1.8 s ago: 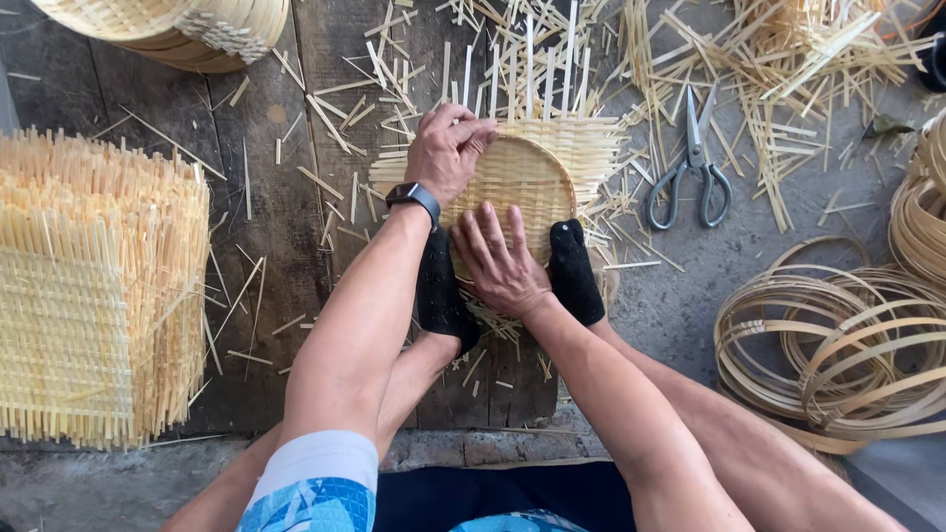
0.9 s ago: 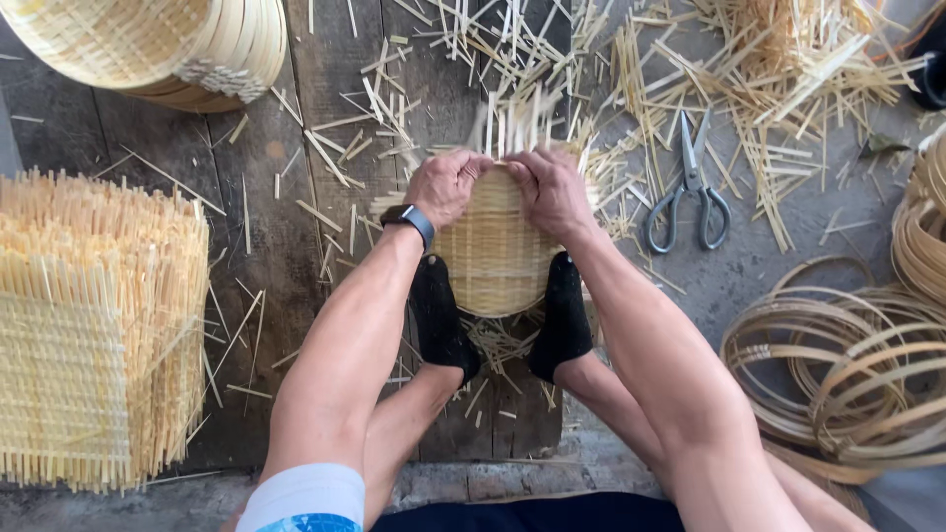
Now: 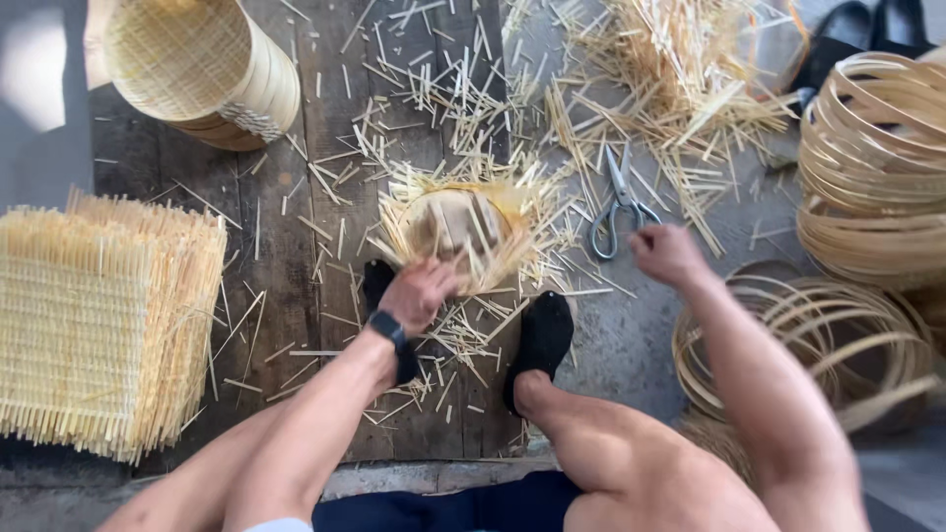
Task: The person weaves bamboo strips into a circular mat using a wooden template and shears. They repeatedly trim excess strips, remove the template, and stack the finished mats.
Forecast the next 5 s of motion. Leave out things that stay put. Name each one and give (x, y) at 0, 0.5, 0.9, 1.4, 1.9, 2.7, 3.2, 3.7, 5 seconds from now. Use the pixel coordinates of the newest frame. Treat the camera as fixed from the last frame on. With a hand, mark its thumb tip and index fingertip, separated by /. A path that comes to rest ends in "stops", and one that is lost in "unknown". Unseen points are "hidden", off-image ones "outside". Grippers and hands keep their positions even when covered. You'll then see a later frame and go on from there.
metal shears: (621, 207) (621, 221) (610, 303) (543, 238) (536, 231) (531, 228) (518, 224) stops
round wooden template with handle: (460, 229) (439, 238) (445, 243) (454, 254) (459, 268) (454, 260) (443, 259) (449, 260) (451, 264)
woven bamboo mat with round rim: (466, 232) (439, 238) (449, 243) (456, 254) (462, 267) (451, 260) (440, 259) (446, 257) (451, 264)
left hand: (444, 273)/(460, 272) (473, 251)/(394, 215) (475, 272)/(424, 204) (480, 285)/(446, 219) (467, 306)/(471, 228) (452, 297)/(459, 227) (480, 269)/(395, 233) (471, 294)/(423, 227) (457, 307)/(448, 223)
right hand: (632, 233)/(637, 231) (611, 258)/(640, 244) (589, 295)/(611, 302) (562, 244)/(580, 237) (551, 242)/(574, 226) (551, 238)/(566, 223) (536, 243)/(553, 216) stops

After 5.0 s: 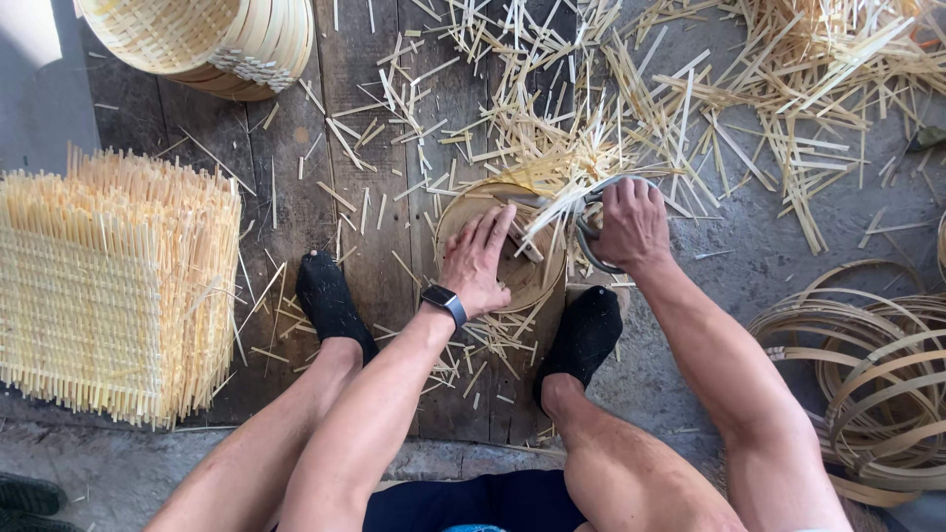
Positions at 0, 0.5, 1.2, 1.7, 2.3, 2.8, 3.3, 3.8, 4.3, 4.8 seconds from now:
metal shears: (576, 210) (582, 212) (713, 167) (727, 168) stops
round wooden template with handle: (501, 247) (498, 246) (500, 248) (516, 262) (508, 253) (516, 234) (503, 232) (558, 246) (689, 230) (689, 228)
woven bamboo mat with round rim: (501, 247) (498, 246) (500, 248) (520, 259) (510, 254) (517, 238) (499, 234) (492, 220) (455, 211) (393, 39)
left hand: (503, 292)/(504, 202) (533, 278)/(523, 208) (520, 269)/(525, 209) (529, 196)/(524, 193) (455, 231)/(447, 222) (462, 262)/(470, 259) (462, 263)/(462, 262) (432, 216)/(455, 221) (508, 241)/(481, 207) (372, 156)/(391, 140)
right hand: (603, 221)/(624, 201) (611, 214)/(627, 195) (678, 181)/(707, 193) (583, 253)/(590, 246) (569, 262)/(570, 260) (571, 266)/(565, 269) (551, 267)/(578, 235) (578, 268)/(574, 243) (665, 235)/(723, 227) (668, 238)/(726, 228)

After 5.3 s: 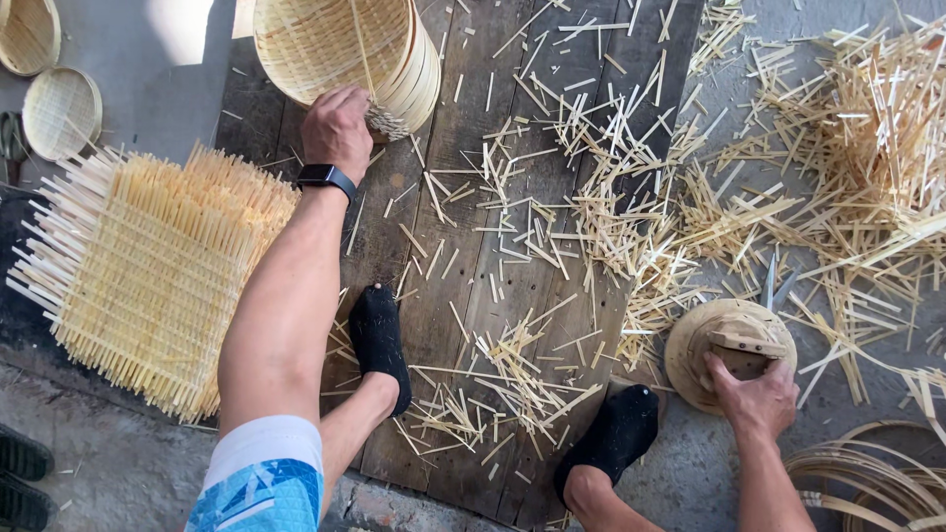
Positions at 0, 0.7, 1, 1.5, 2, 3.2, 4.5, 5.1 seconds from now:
round wooden template with handle: (730, 355) (570, 285) (546, 295) (549, 285) hidden hidden hidden hidden
woven bamboo mat with round rim: (334, 33) (312, 59) stops
woven bamboo mat: (151, 284) (151, 284) (151, 284) outside (555, 285) (575, 270) stops
bamboo rim hoop: hidden hidden hidden hidden hidden outside (685, 480) (595, 230)
left hand: (359, 105)/(366, 90) (495, 272)/(503, 262) (279, 273)/(208, 234) (66, 294)/(18, 263) (537, 366)/(547, 331) (463, 215)/(431, 192) (693, 279)/(654, 353) (474, 208)/(505, 239)
right hand: (708, 359)/(766, 359) (633, 308)/(608, 310) (598, 327)/(581, 333) (648, 306)/(637, 303) (611, 314)/(613, 301) outside (673, 351)/(691, 344) (772, 358)/(769, 350)

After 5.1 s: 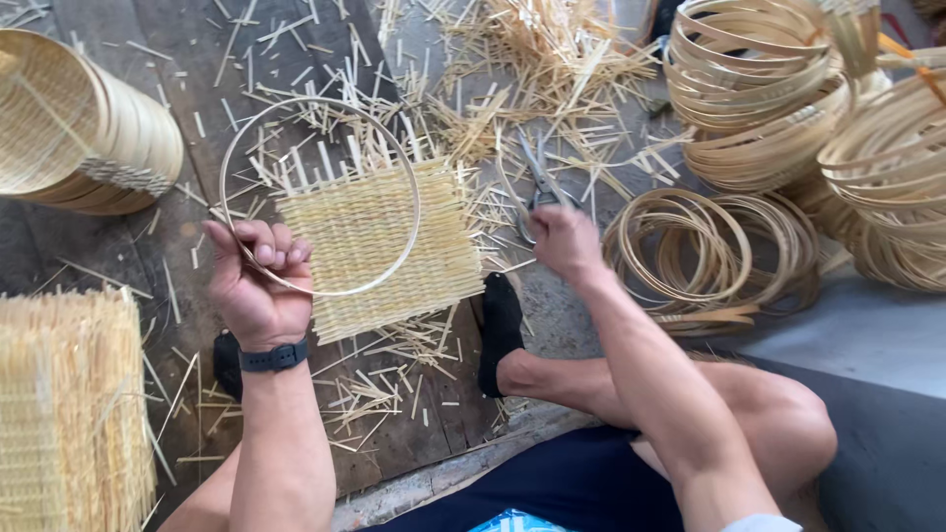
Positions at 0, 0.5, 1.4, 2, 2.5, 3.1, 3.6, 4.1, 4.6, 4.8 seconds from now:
woven bamboo mat: (378, 244) (378, 244) (378, 244) (378, 244) (378, 244) (378, 244) (375, 249) (381, 253) (380, 273) (383, 281)
bamboo rim hoop: (319, 197) (425, 226) (376, 262) (375, 278) (380, 277) (376, 274) (379, 263) (386, 270) (386, 280) (388, 287)
left hand: (202, 229)/(248, 240) (307, 246)/(330, 250) (302, 272)/(296, 261) (313, 295)/(302, 289) (321, 300)/(309, 292) (313, 285)/(307, 287) (338, 229)/(329, 213) (351, 224)/(350, 213) (350, 220)/(353, 229) (351, 225)/(354, 238)
right hand: (536, 231)/(534, 228) (544, 229)/(523, 222) (436, 249)/(440, 233) (433, 253)/(436, 243) (432, 247)/(438, 240) (430, 250)/(436, 240) (363, 340)/(342, 284) (363, 342)/(345, 296) (375, 219)/(377, 222) (382, 213)/(389, 228)

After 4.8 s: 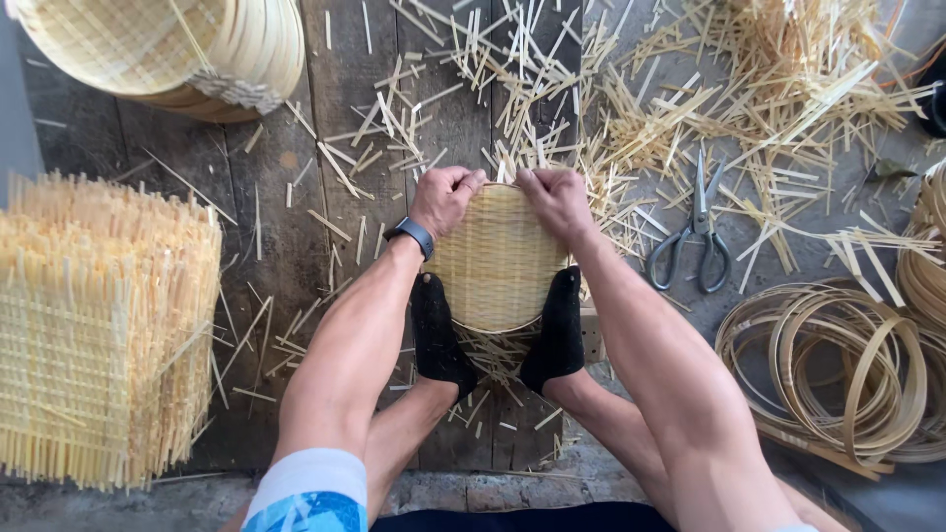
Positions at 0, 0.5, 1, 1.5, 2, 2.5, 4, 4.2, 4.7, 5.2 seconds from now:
metal shears: (698, 226) (698, 226) (682, 233) (678, 290) (580, 257) (593, 246) (600, 256) (596, 252) (596, 264) (598, 262)
round wooden template with handle: hidden (496, 245) (488, 259) (494, 257) (496, 272) (501, 272) (501, 279) stops
woven bamboo mat: (495, 254) (491, 238) (492, 259) (496, 261) (499, 275) stops
bamboo rim hoop: (495, 257) (488, 237) hidden hidden hidden hidden hidden hidden hidden hidden
left hand: (480, 174)/(475, 186) (503, 218)/(483, 187) (457, 278)/(432, 252) (513, 283)/(488, 220) (540, 288)/(492, 246) (535, 307)/(518, 250) (531, 305)/(467, 257) (524, 302)/(468, 249) (525, 310)/(485, 247) (507, 325)/(509, 248)
right hand: (521, 175)/(520, 191) (758, 261)/(762, 259) (656, 278)/(698, 260) (649, 318)/(664, 314) (597, 278)/(622, 259) (617, 250)/(631, 247) (602, 274)/(632, 255) (597, 276)/(635, 251) (613, 267)/(626, 260) (607, 276)/(630, 246)

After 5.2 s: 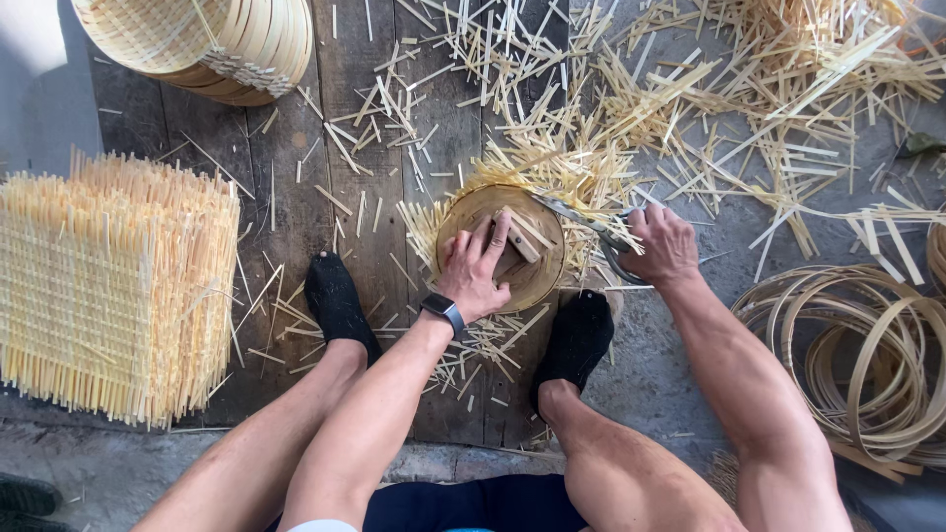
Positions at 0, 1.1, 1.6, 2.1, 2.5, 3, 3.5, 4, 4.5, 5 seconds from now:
metal shears: (599, 231) (593, 211) (603, 212) (594, 216) (613, 196) (707, 194) stops
round wooden template with handle: (501, 247) (500, 248) (500, 247) (503, 252) (505, 253) (513, 270) (514, 265) (517, 256) (503, 230) (538, 248)
woven bamboo mat: (498, 244) (500, 245) (500, 247) (503, 252) (505, 253) (513, 270) (514, 265) (517, 256) (503, 230) (523, 218)
bamboo rim hoop: hidden hidden hidden hidden hidden (513, 270) (514, 265) (517, 256) (503, 230) (523, 218)
left hand: (504, 288)/(504, 211) (516, 290)/(526, 231) (540, 266)/(496, 198) (522, 297)/(535, 227) (513, 304)/(544, 243) (517, 209)/(509, 198) (489, 201)/(483, 192) (460, 241)/(452, 238) (472, 269)/(477, 268) (491, 248)/(492, 207)
right hand: (614, 249)/(639, 219) (621, 222)/(624, 207) (615, 223)/(629, 208) (643, 235)/(645, 200) (647, 208)/(643, 202) (618, 253)/(644, 246) (569, 259)/(577, 255) (577, 257)/(574, 258) (547, 269)/(542, 271) (538, 263)/(575, 223)

